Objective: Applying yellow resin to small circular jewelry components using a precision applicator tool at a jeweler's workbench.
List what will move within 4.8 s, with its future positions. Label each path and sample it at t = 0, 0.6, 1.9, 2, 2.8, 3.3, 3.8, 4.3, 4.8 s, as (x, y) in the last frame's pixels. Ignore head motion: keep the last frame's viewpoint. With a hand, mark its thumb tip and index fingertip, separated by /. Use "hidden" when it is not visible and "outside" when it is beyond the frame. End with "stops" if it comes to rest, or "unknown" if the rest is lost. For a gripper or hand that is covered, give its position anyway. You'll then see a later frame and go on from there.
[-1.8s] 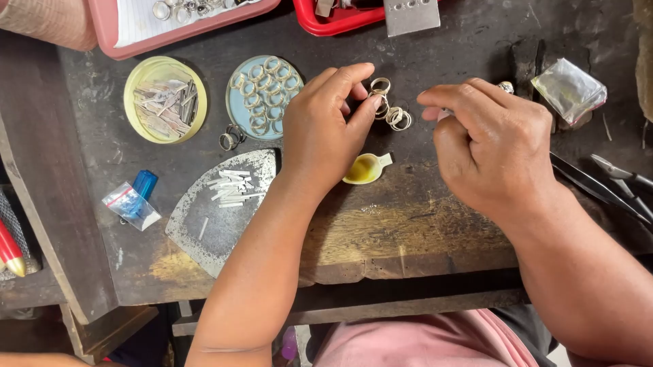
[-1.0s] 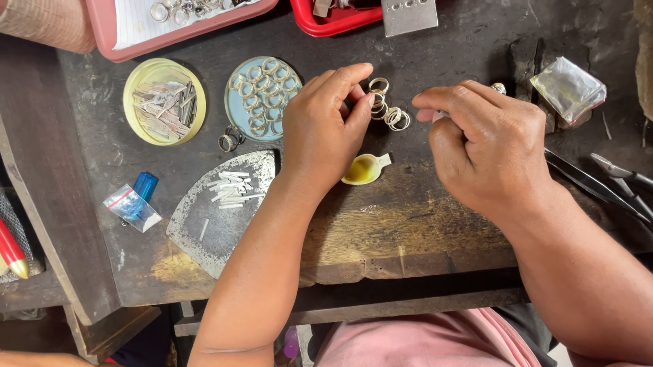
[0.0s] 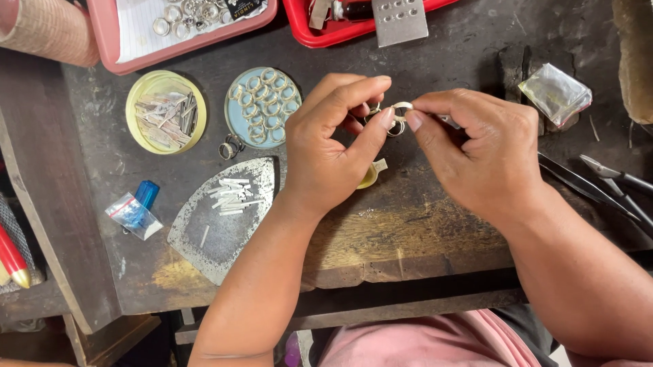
silver ring band: (401, 111) (397, 115) (366, 151) (347, 181) (345, 207) (348, 213) (346, 202) (342, 210) (338, 211)
thin brown-handled brush: (449, 121) (438, 132) (430, 153) (423, 160) hidden hidden (415, 168) (436, 188) (419, 170)
left hand: (386, 112)/(388, 86) (397, 115)/(396, 106) (355, 152)/(364, 153) (340, 182)/(346, 182) (342, 201)/(342, 211) (341, 205)/(347, 206) (339, 202)/(347, 192) (338, 205)/(347, 198) (334, 208)/(338, 200)
right hand: (410, 111)/(413, 107) (409, 116)/(408, 106) (378, 153)/(387, 99) (372, 165)/(377, 111) (333, 237)/(337, 194) (341, 235)/(325, 199) (426, 175)/(399, 125) (444, 192)/(430, 178) (414, 162)/(417, 165)

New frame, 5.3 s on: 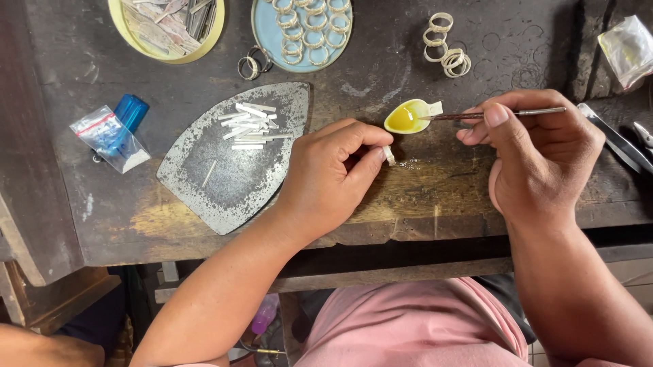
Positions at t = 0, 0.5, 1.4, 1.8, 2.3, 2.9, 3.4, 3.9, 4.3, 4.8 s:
silver ring band: (389, 155) (389, 158) (388, 167) (393, 172) (394, 171) (393, 172) (392, 170) (393, 146) stops
thin brown-handled brush: (492, 114) (482, 113) (510, 125) (473, 163) (469, 161) (471, 160) (479, 156) (479, 159) (469, 160) (469, 160)
left hand: (383, 149)/(390, 142) (383, 151)/(392, 145) (383, 161)/(395, 155) (390, 165)/(400, 158) (390, 164)/(401, 156) (388, 165)/(399, 159) (387, 163)/(398, 158) (389, 155)/(385, 160) stops
right hand: (489, 104)/(487, 112) (475, 107)/(480, 108) (505, 120)/(499, 124) (476, 159)/(470, 160) (467, 158)/(464, 159) (469, 158)/(466, 157) (486, 151)/(480, 150) (478, 158)/(481, 151) (464, 156)/(471, 155) (465, 155)/(470, 153)

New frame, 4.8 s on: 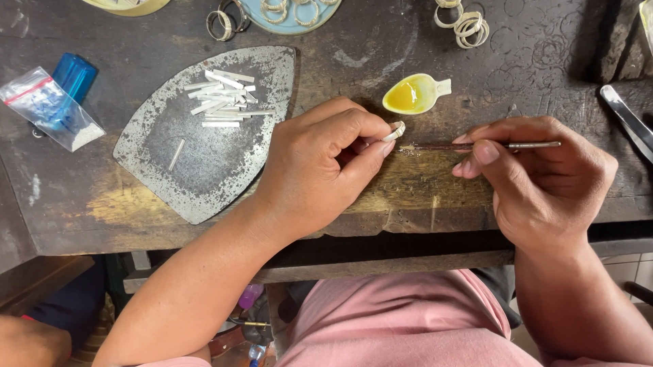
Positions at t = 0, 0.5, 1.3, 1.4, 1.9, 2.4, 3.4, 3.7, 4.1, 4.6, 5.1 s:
silver ring band: (395, 131) (394, 131) (402, 156) (401, 162) (401, 167) stops
thin brown-handled brush: (482, 147) (490, 146) (511, 137) (514, 144) (489, 152) (488, 155) stops
left hand: (390, 137)/(383, 145) (388, 136)/(384, 143) (396, 150)/(403, 143) (397, 155)/(408, 149) stops
right hand: (478, 140)/(483, 138) (493, 136)/(493, 135) (527, 130)/(517, 131) (536, 138)/(521, 137) (503, 151)/(489, 147) (500, 156)/(488, 142) (507, 167)/(495, 141) (511, 166)/(498, 141) (508, 165)/(497, 142) stops

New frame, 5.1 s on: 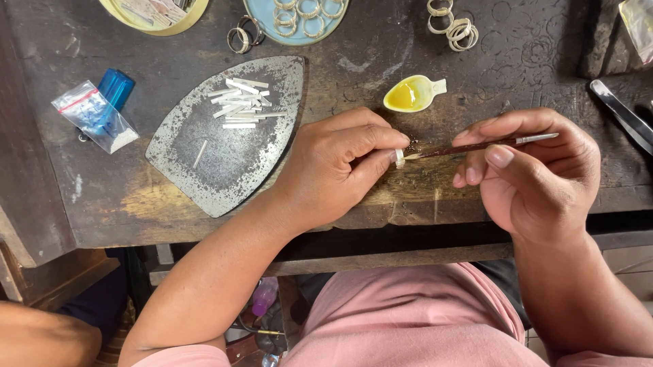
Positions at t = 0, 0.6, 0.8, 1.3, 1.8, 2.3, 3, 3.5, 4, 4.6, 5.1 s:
silver ring band: (399, 158) (399, 158) (399, 158) (399, 157) (400, 158) (399, 158) (409, 157) (406, 198) (402, 194) stops
thin brown-handled brush: (482, 146) (484, 146) (484, 147) (483, 148) (483, 149) (485, 146) (501, 146) (502, 181) (484, 172) stops
left hand: (396, 149)/(406, 141) (396, 149)/(407, 141) (396, 149)/(407, 141) (397, 148)/(407, 142) (397, 149)/(406, 141) (398, 149)/(405, 143) (403, 163)/(402, 165) (406, 208)/(399, 210) (404, 199)/(400, 207) stops
right hand: (492, 152)/(485, 134) (495, 154)/(488, 132) (494, 153)/(487, 132) (493, 159)/(487, 134) (492, 160)/(487, 135) (498, 151)/(490, 135) (520, 146)/(510, 137) (526, 180)/(504, 168) (500, 178)/(489, 159) stops

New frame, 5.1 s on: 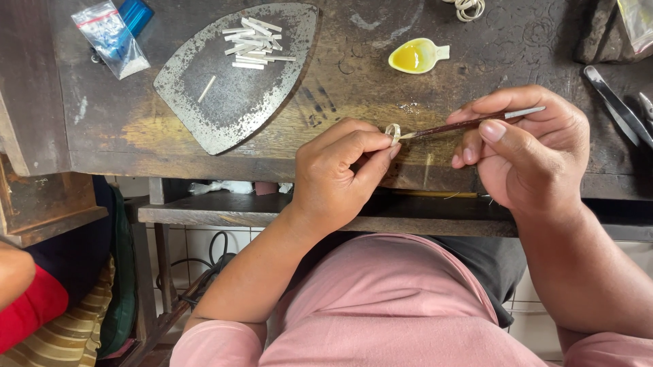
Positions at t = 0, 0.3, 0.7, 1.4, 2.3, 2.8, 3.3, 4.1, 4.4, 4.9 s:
thin brown-handled brush: (472, 122) (473, 123) (474, 124) (475, 122) (470, 124) (470, 124) (477, 120) (486, 122) (471, 130) (464, 124)
left hand: (394, 142)/(389, 147) (395, 142)/(390, 146) (395, 142)/(390, 146) (395, 145)/(387, 150) (395, 146)/(391, 150) (394, 146)/(391, 150) (391, 143)/(393, 143) (384, 124)/(388, 120) stops
right hand: (485, 129)/(476, 109) (484, 130)/(478, 110) (488, 130)/(479, 110) (488, 125)/(479, 113) (481, 127)/(472, 113) (481, 128)/(472, 113) (496, 119)/(484, 110) (506, 116)/(484, 117) (489, 129)/(476, 122) (475, 126)/(470, 116)

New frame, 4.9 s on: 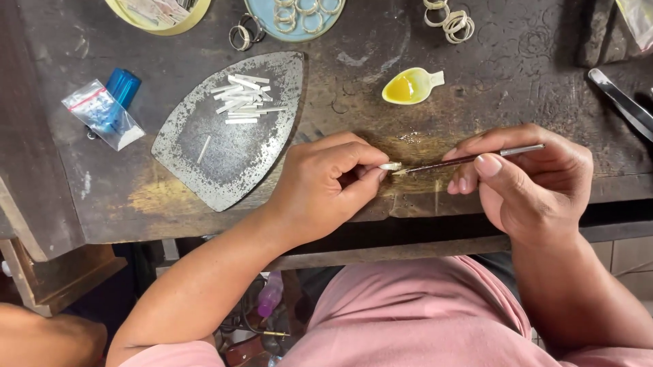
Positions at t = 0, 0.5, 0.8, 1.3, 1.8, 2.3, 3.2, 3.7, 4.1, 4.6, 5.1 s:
thin brown-handled brush: (467, 160) (469, 159) (471, 158) (471, 158) (470, 159) (472, 158) (470, 161) (477, 155) (474, 155) (472, 154) (478, 153)
right hand: (480, 163)/(473, 150) (480, 161)/(474, 148) (484, 158)/(476, 147) (483, 159)/(474, 148) (481, 161)/(473, 150) (483, 161)/(474, 150) (482, 163)/(474, 152) (491, 156)/(482, 148) (488, 157)/(478, 148) (482, 154)/(475, 146) (495, 153)/(483, 145)

